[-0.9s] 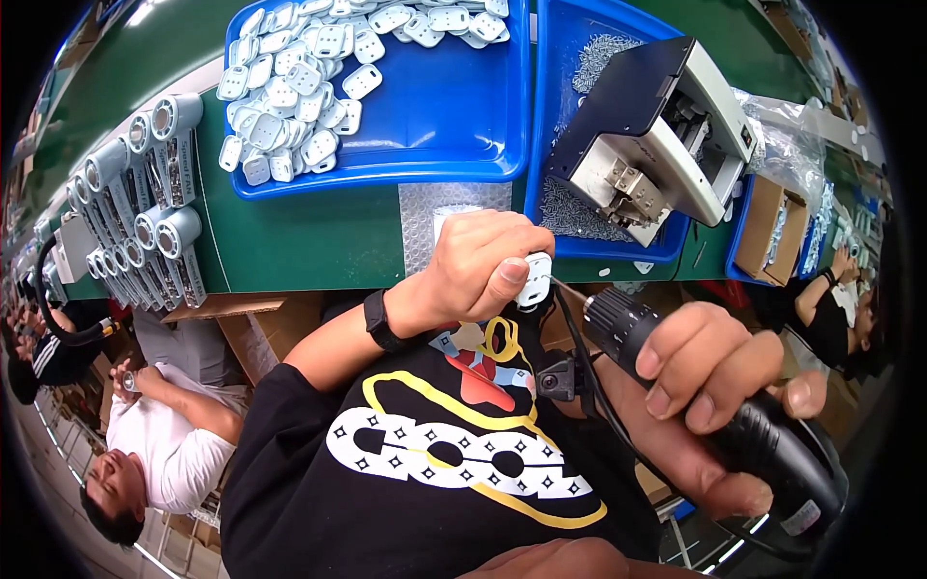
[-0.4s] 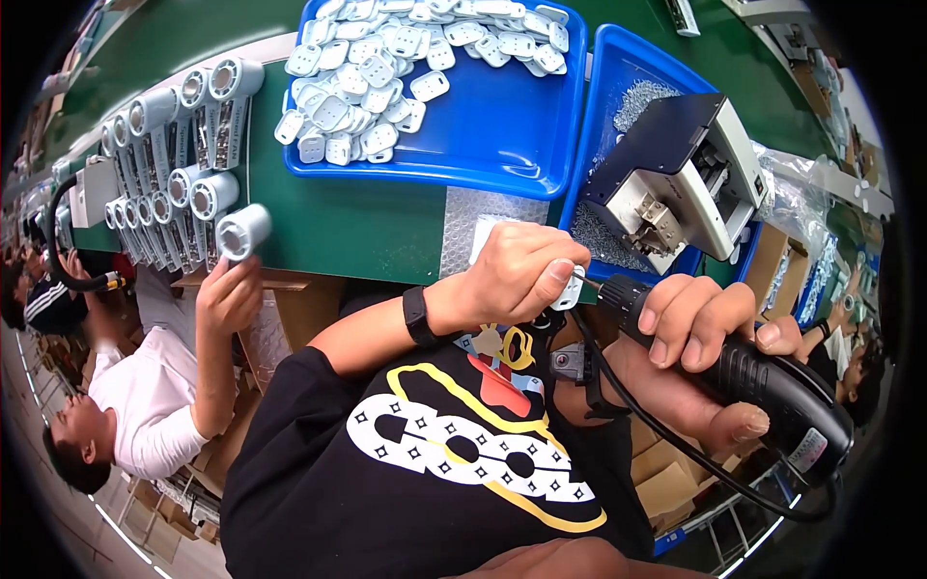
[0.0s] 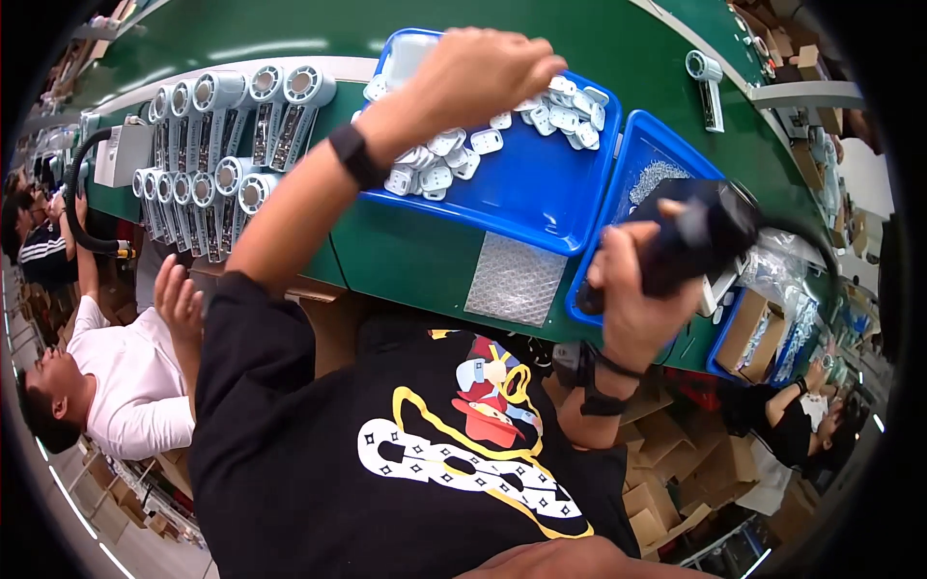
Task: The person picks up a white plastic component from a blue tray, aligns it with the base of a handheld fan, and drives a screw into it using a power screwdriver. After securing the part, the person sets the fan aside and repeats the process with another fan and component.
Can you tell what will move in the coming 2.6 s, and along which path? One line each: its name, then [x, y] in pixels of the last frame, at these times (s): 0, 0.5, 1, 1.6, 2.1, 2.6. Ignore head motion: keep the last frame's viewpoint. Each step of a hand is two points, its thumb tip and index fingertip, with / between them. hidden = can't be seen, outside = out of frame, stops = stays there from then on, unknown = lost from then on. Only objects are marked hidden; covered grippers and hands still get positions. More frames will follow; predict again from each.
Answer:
black power screwdriver: [678, 249] [482, 123] [585, 250] [674, 371] [725, 389] [700, 431]
pale blue handheld fan: [645, 255] [765, 186] stops
pale blue handheld fan: [253, 200] [253, 200] [290, 280] [546, 310] stops
white plastic base cover: hidden hidden [515, 284] [553, 329] [567, 330] [571, 332]
left hand: [550, 80]/[528, 78] [306, 73]/[292, 59] [329, 287]/[301, 247] [565, 332]/[562, 318] [574, 307]/[566, 320] [583, 307]/[570, 319]
right hand: [619, 241]/[658, 199] [495, 148]/[496, 111] [518, 274]/[546, 221] [631, 354]/[668, 324] [737, 378]/[745, 337] [728, 493]/[757, 412]

